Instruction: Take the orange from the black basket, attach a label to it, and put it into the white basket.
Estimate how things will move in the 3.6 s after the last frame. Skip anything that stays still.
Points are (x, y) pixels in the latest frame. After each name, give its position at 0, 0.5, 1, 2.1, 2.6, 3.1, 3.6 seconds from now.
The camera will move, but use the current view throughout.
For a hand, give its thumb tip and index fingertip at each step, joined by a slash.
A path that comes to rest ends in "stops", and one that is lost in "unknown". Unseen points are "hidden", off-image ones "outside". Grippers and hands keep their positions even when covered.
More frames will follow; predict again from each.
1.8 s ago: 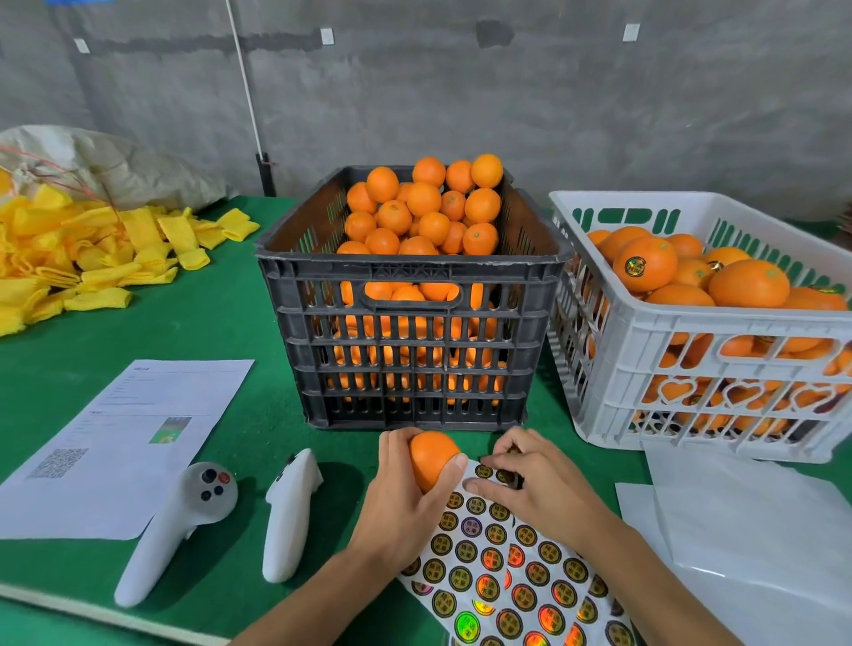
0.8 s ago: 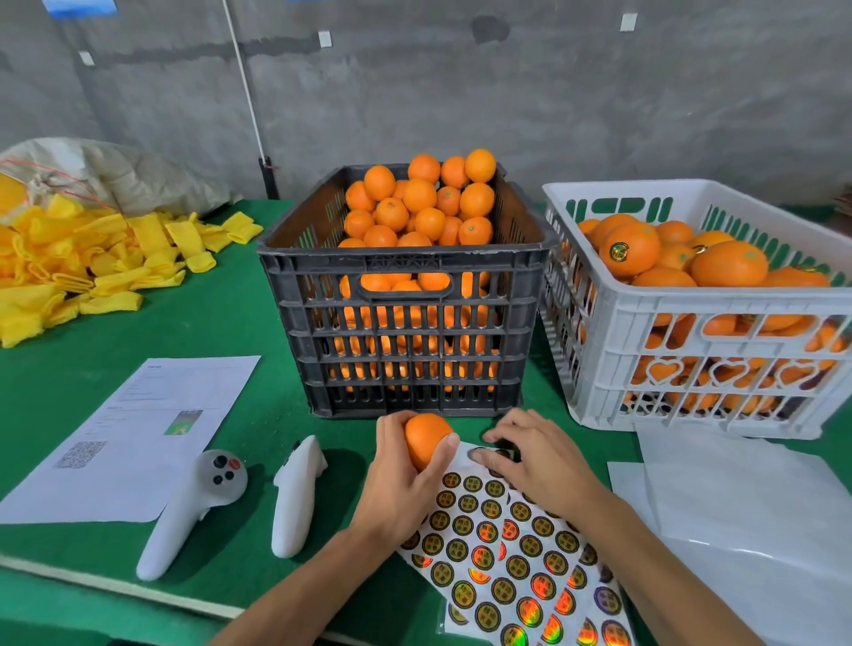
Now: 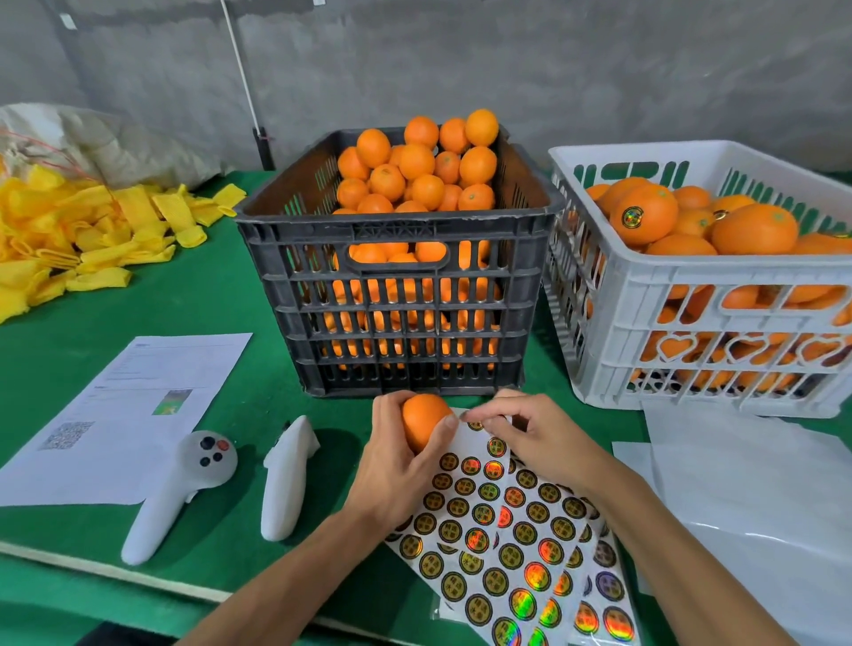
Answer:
orange: (427, 420) (426, 420) (427, 422) (427, 422) (429, 420) (421, 393) (612, 115)
sheet of round holographic stickers: (459, 486) (458, 488) (458, 488) (457, 490) (448, 428) stops
round holographic sticker: hidden hidden hidden (475, 427) (485, 389) hidden hidden
left hand: (449, 416)/(420, 398) (449, 417)/(418, 398) (451, 418)/(420, 399) (453, 419)/(422, 401) (453, 418)/(423, 399) (438, 392)/(418, 360) (570, 86)/(567, 71)
right hand: (485, 417)/(460, 413) (476, 421)/(466, 412) (479, 431)/(463, 415) (473, 427)/(462, 423) (487, 386)/(483, 394) (451, 414)/(436, 367) (593, 161)/(672, 72)

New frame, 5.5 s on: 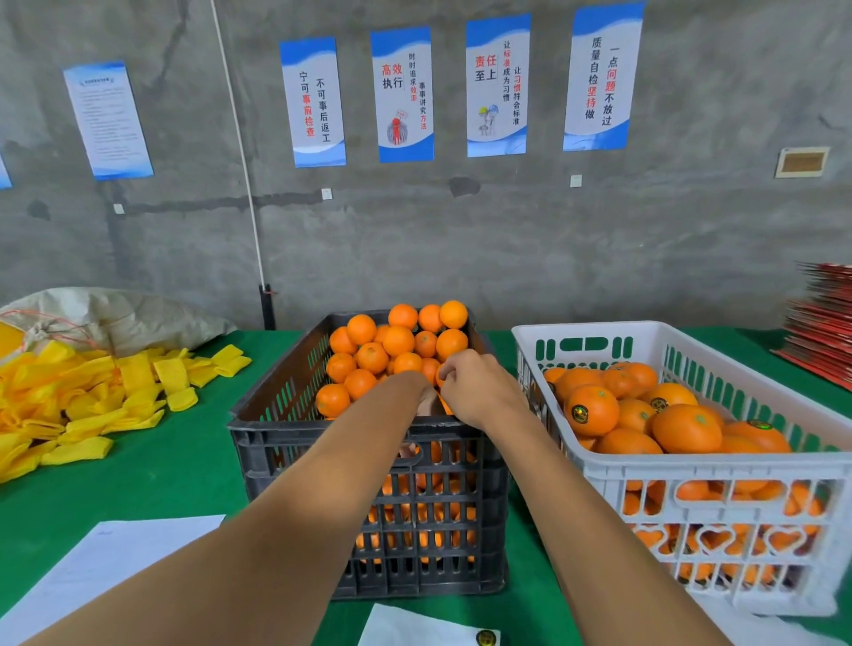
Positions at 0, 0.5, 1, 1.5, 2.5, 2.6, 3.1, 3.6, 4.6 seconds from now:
orange: hidden hidden hidden (449, 405) (429, 608) (430, 608) (432, 610) (440, 615) (591, 316)
round holographic sticker: hidden hidden hidden hidden hidden hidden outside (478, 586) hidden
right hand: (451, 371)/(438, 375) (454, 371)/(440, 375) (462, 361)/(454, 367) (462, 416)/(467, 370) outside outside outside (483, 580)/(479, 586) (580, 331)/(604, 295)

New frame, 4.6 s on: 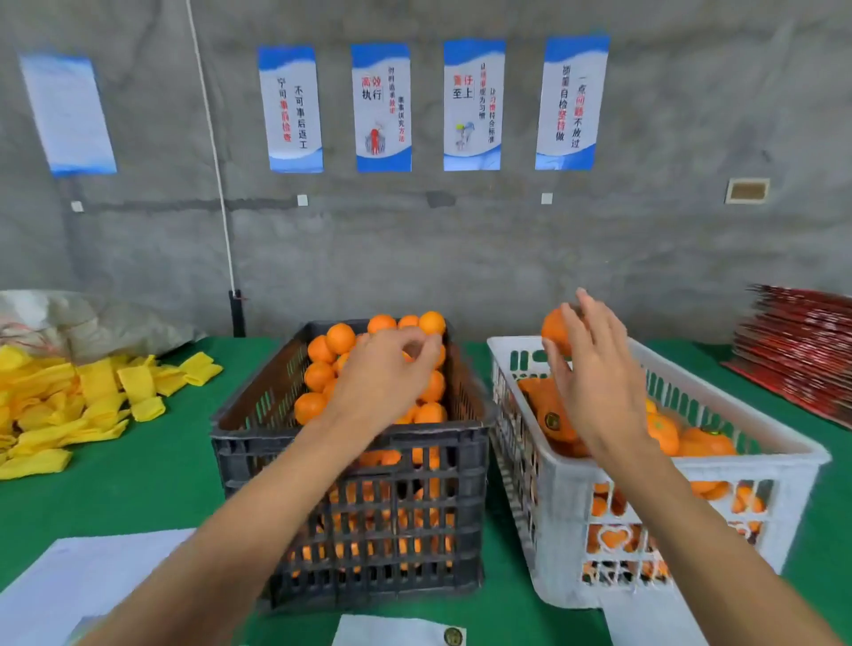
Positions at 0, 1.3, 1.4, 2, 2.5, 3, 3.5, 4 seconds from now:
orange: hidden (384, 340) (389, 353) (397, 603) (400, 605) (405, 600) (407, 518) (561, 333)
round holographic sticker: hidden hidden hidden hidden (450, 636) (439, 584) hidden hidden
left hand: (436, 337)/(429, 366) (401, 348)/(408, 331) (417, 359)/(417, 323) (402, 592)/(395, 581) (402, 600)/(398, 585) (406, 597)/(400, 575) (404, 509)/(411, 497) (501, 327)/(495, 347)
right hand: (553, 344)/(575, 311) (389, 374)/(391, 316) (397, 379)/(399, 321) (436, 640)/(455, 591) (439, 641)/(449, 627) (445, 580)/(446, 600) (427, 554)/(430, 503) (550, 350)/(585, 309)

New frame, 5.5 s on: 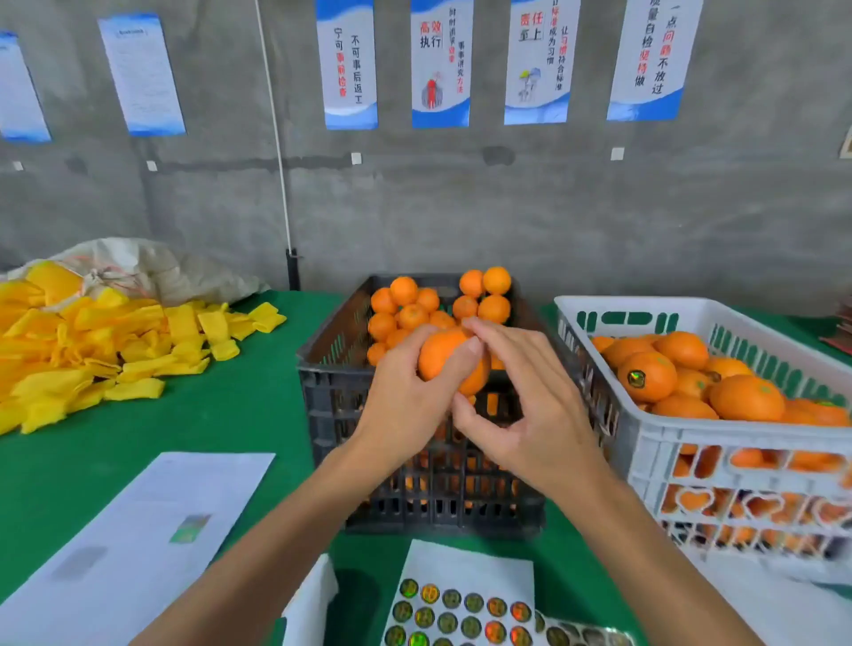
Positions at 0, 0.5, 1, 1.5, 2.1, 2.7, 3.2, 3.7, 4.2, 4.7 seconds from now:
orange: (453, 361) (460, 532) (451, 535) (452, 536) (464, 514) (651, 306) (775, 379) stops
orange: hidden hidden hidden hidden hidden hidden hidden hidden (473, 283) (475, 547)
round holographic sticker: hidden hidden hidden (489, 604) (494, 498) hidden hidden hidden hidden hidden
left hand: (478, 341)/(473, 350) (472, 520)/(469, 538) (456, 521)/(459, 532) (455, 516)/(459, 529) (470, 499)/(479, 506) (648, 279)/(622, 285) (452, 312)/(450, 298) (444, 334)/(458, 317) (500, 300)/(493, 259) (491, 536)/(482, 532)
right hand: (461, 381)/(478, 317) (473, 598)/(477, 523) (484, 615)/(482, 597) (484, 601)/(480, 596) (500, 503)/(499, 509) (648, 327)/(704, 284) (493, 291)/(490, 290) (492, 316)/(492, 319) (479, 318)/(484, 256) (491, 566)/(493, 514)

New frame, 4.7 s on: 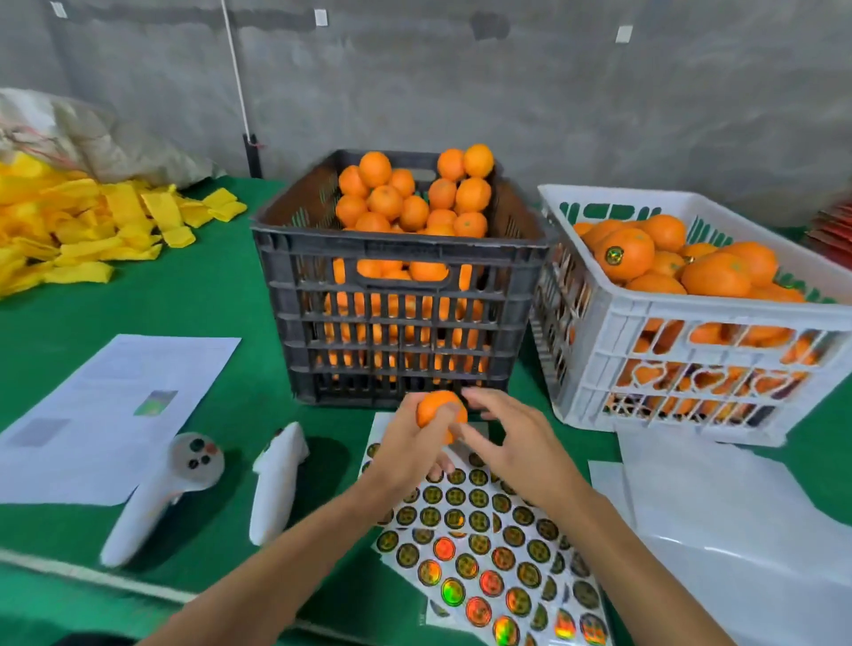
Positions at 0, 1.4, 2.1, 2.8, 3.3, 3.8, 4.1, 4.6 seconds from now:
orange: (441, 413) (449, 370) hidden hidden hidden hidden hidden hidden
orange: hidden hidden hidden hidden (429, 146) (449, 304) (389, 402) (385, 414)
left hand: (457, 403)/(449, 402) (460, 355)/(461, 354) (521, 149)/(510, 177) unknown
right hand: (455, 427)/(460, 385) (466, 380)/(467, 362) (637, 175)/(665, 136) (444, 194)/(449, 194) (431, 177)/(449, 119) (451, 324)/(475, 271) (405, 451)/(421, 401) (411, 471)/(417, 440)

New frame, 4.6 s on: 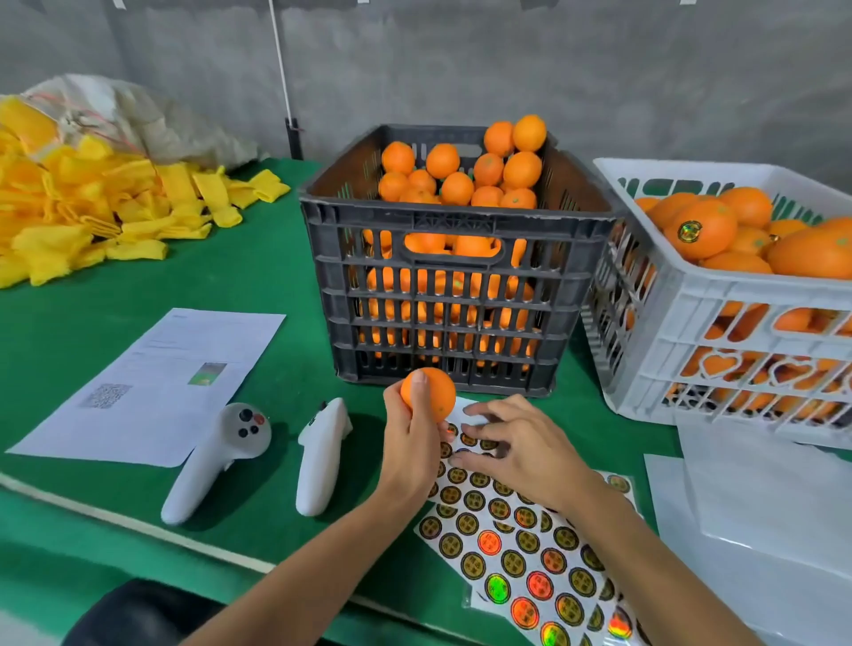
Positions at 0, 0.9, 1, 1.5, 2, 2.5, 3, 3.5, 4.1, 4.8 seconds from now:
orange: (427, 394) (442, 370) (443, 344) (691, 91) (715, 138) hidden hidden hidden hidden hidden
orange: hidden hidden hidden hidden hidden (488, 213) (500, 121) (453, 350) (411, 389) (425, 378)
round holographic sticker: hidden (464, 352) (466, 323) hidden hidden hidden hidden hidden hidden hidden
left hand: (414, 376)/(424, 380) (432, 345)/(448, 351) (441, 321)/(456, 325) (709, 21)/(686, 81) (486, 174)/(484, 153) (486, 212)/(499, 196) (515, 139)/(522, 92) (478, 350)/(468, 329) (407, 375)/(411, 376) (427, 366)/(428, 354)
right hand: (454, 453)/(459, 423) (472, 359)/(463, 350) (477, 343)/(465, 319) (673, 112)/(750, 37) (526, 113)/(529, 103) (517, 146)/(513, 153) (494, 156)/(512, 71) (454, 373)/(474, 313) (440, 449)/(446, 418) (477, 375)/(471, 375)

